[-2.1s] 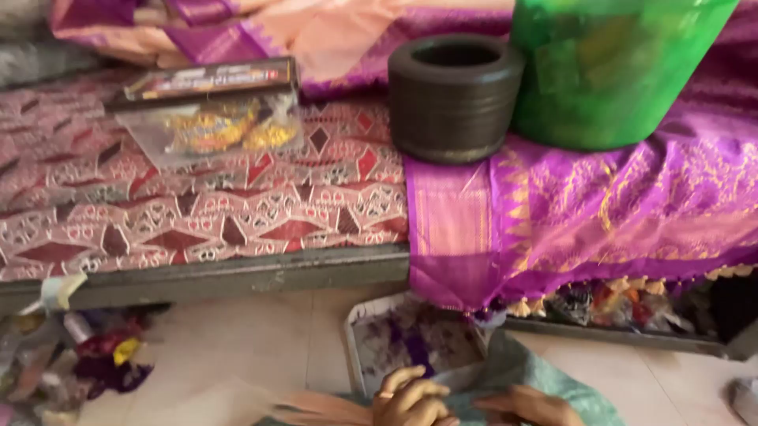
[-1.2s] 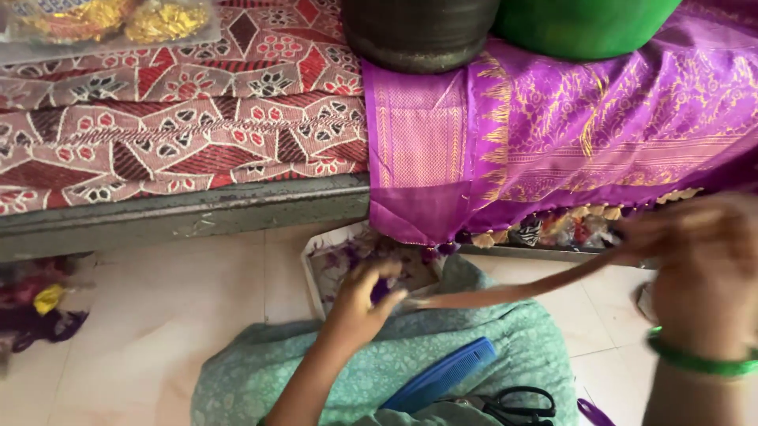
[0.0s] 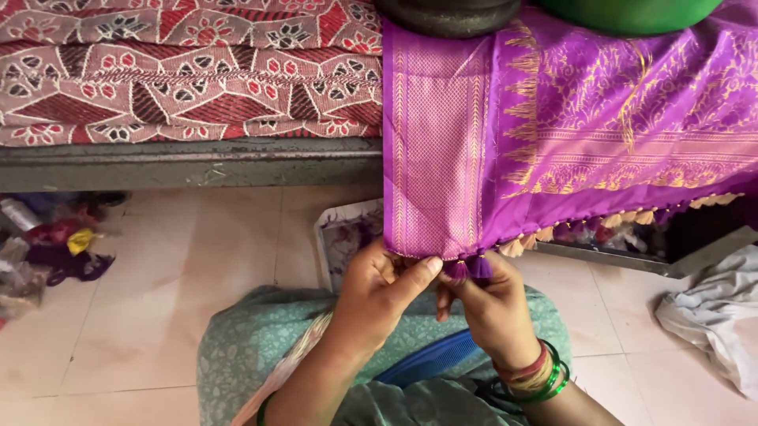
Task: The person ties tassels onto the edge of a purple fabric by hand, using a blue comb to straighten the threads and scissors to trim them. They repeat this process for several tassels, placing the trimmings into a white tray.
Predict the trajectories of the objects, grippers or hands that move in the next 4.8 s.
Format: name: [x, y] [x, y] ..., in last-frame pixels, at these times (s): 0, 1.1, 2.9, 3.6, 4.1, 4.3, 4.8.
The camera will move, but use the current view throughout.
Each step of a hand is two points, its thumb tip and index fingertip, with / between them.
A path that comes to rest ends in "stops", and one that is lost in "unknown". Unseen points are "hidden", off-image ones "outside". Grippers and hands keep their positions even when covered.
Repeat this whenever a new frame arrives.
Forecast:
blue comb: [431, 360] [431, 360] [431, 360] [431, 360] [431, 360] [424, 353] [510, 251]
short peach thread bundle with needle: [445, 290] [438, 262] [451, 306] [421, 265] [410, 263] [404, 264] [407, 272]
purple and gold sari fabric: [557, 130] [594, 113] [586, 111] [581, 105] [547, 154] [533, 162] [557, 122]
left hand: [435, 263]/[442, 254] [433, 232]/[447, 243] [441, 235]/[440, 230] [422, 244]/[413, 224] [426, 203]/[423, 204] [422, 198]/[424, 199] [423, 209]/[428, 214]
right hand: [447, 271]/[445, 273] [468, 250]/[475, 242] [500, 378]/[486, 390] [440, 212]/[434, 212] [451, 295]/[452, 282] [445, 355]/[430, 338] [507, 252]/[475, 233]

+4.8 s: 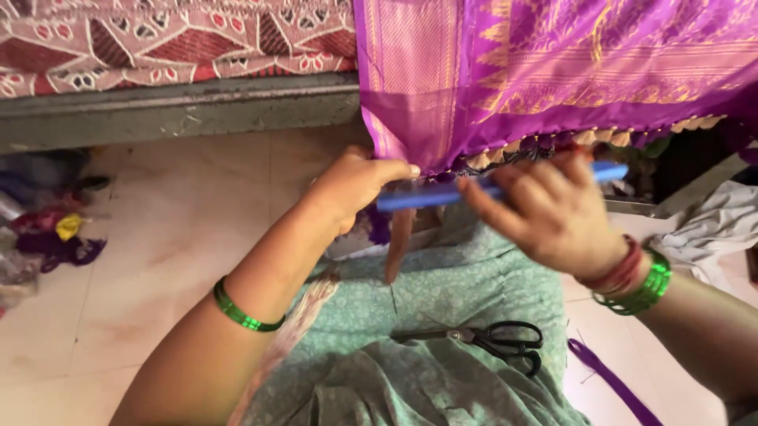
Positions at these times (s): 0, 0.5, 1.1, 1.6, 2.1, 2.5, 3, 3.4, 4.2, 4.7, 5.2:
blue comb: [497, 187] [496, 235] [490, 225] [486, 197] [482, 231] [415, 324] stops
short peach thread bundle with needle: [400, 234] [410, 222] [408, 218] [400, 229] [405, 220] [418, 215] [418, 231] [438, 232] [418, 233] [412, 219] [407, 233]
purple and gold sari fabric: [539, 71] [550, 62] [556, 57] [552, 60] [548, 61] [555, 67] [560, 76] [567, 80] [545, 67] [541, 62] [528, 61]
left hand: [413, 170]/[418, 177] [419, 175]/[423, 180] [417, 177]/[421, 185] [414, 175]/[417, 182] [412, 175]/[416, 187] [422, 207]/[431, 208] [426, 218]/[411, 194] [420, 206]/[428, 207] [423, 202]/[429, 213] [403, 189]/[410, 193] [417, 195]/[424, 202]
right hand: [496, 203]/[464, 185] [484, 237]/[460, 241] [478, 225]/[455, 228] [483, 207]/[457, 197] [474, 238]/[453, 240] [438, 285]/[436, 249] [432, 204]/[423, 207] [453, 239]/[452, 232] [441, 232]/[441, 225] [636, 210]/[624, 183] [424, 240]/[410, 210]

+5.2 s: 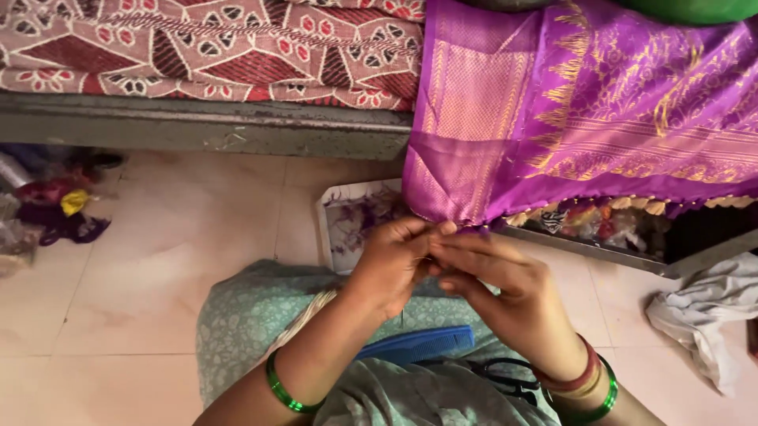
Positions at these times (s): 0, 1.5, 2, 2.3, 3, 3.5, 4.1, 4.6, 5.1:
short peach thread bundle with needle: [426, 266] [415, 276] [437, 246] [427, 242] [436, 259] [430, 252] [438, 252] [426, 250] [432, 243]
purple and gold sari fabric: [586, 118] [600, 127] [607, 132] stops
left hand: [441, 229]/[448, 237] [449, 239]/[452, 238] [447, 240]/[451, 245] [435, 239]/[441, 233] [443, 243]/[448, 238] [440, 243]/[437, 239] [445, 243]/[452, 237] [439, 244]/[431, 237] [447, 236]/[449, 235]
right hand: [448, 281]/[439, 250] [477, 255]/[465, 240] [457, 242]/[434, 226] [430, 226]/[423, 217] [471, 250]/[465, 236] [446, 230]/[430, 224] [479, 251]/[470, 241] [430, 239]/[399, 228] [464, 213]/[463, 201]

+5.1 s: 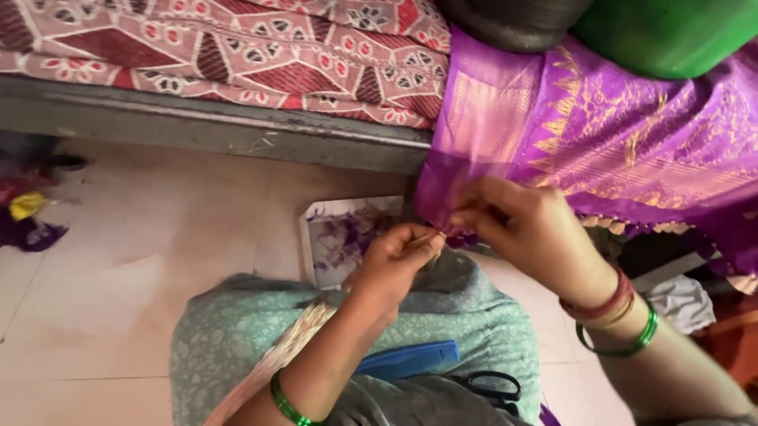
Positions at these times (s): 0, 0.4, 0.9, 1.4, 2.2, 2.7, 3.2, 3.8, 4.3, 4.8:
short peach thread bundle with needle: [423, 248] [435, 248] [436, 249] [437, 248] [438, 249] [437, 251] [440, 255] stops
left hand: [438, 242]/[439, 241] [443, 248]/[435, 242] [436, 240]/[427, 237] [449, 255]/[441, 251] [440, 253]/[437, 250] [435, 245]/[434, 239] [435, 269]/[442, 260] [431, 246]/[455, 213] [429, 233]/[421, 232] [437, 250]/[433, 250]
right hand: [461, 217]/[461, 206] [456, 238]/[449, 238] [452, 236]/[446, 237] [450, 238]/[450, 234] [465, 246]/[454, 223] [457, 245]/[450, 231] [465, 220]/[469, 216] [464, 251]/[459, 242] [476, 256]/[452, 239] [465, 270]/[459, 255]

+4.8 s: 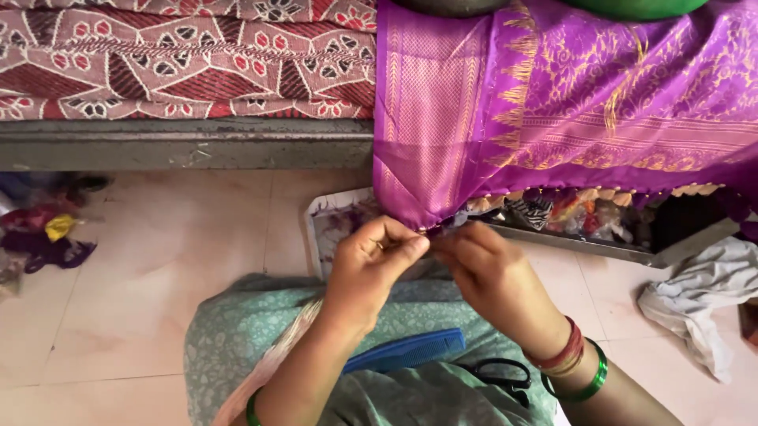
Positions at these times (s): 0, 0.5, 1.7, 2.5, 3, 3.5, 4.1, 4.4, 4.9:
black-handled scissors: [486, 374] [486, 374] [486, 374] [476, 390] [540, 380] [505, 323] [555, 295] [521, 282] [462, 262]
short peach thread bundle with needle: [422, 251] [418, 249] [425, 260] [406, 256] [399, 252] [400, 243] [390, 239] [403, 237] [399, 235]
purple and gold sari fabric: [559, 106] [559, 106] [559, 106] [559, 106] [559, 106] [559, 106] [579, 98] [575, 113] [575, 113]
left hand: [420, 243]/[417, 244] [413, 238]/[415, 236] [409, 232]/[413, 232] [407, 231]/[402, 215] [401, 227]/[399, 229] [390, 231]/[386, 234] [413, 193]/[413, 205] [410, 217]/[420, 216] [404, 221]/[414, 222]
right hand: [452, 260]/[442, 247] [433, 237]/[437, 215] [453, 240]/[462, 238] [515, 425]/[490, 398] [558, 412]/[552, 400] [515, 360]/[519, 355] [556, 336]/[577, 305] [531, 321]/[550, 273] [495, 298]/[521, 252]

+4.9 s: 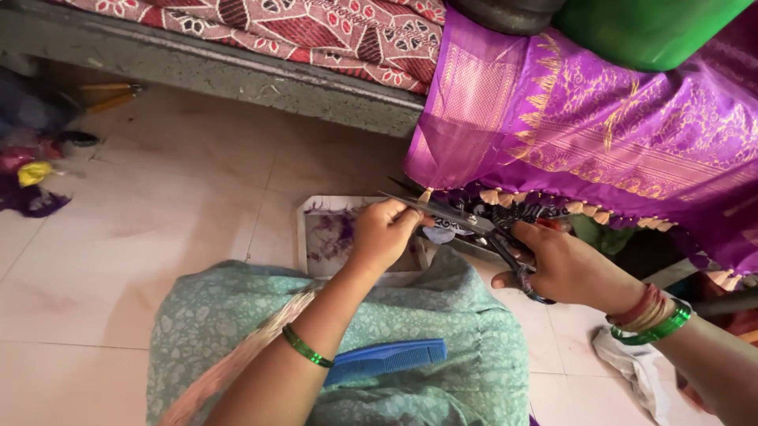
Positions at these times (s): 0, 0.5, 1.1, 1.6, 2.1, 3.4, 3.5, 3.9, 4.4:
black-handled scissors: [483, 230] [493, 302] [480, 355] stops
short peach thread bundle with needle: [412, 221] [376, 258] [343, 322] [431, 238] [431, 216] [476, 269] [476, 264] [421, 250] [410, 243]
purple and gold sari fabric: [580, 136] [580, 136] [580, 136] [580, 136] [580, 136] [563, 119] [568, 116] [572, 121] [572, 125]
left hand: [420, 209]/[427, 212] [377, 241]/[388, 249] [324, 359]/[336, 366] [370, 230]/[369, 215] [437, 254]/[436, 209] [440, 205]/[439, 200] [431, 221]/[426, 205] [419, 192]/[416, 193] [428, 203]/[425, 199]
right hand: [496, 282]/[522, 246] [514, 348]/[516, 315] [376, 288]/[365, 281] [494, 220]/[491, 210] [434, 242]/[437, 232] [520, 247]/[520, 235] [511, 251]/[510, 241] [435, 234]/[435, 233] [441, 222]/[430, 224]

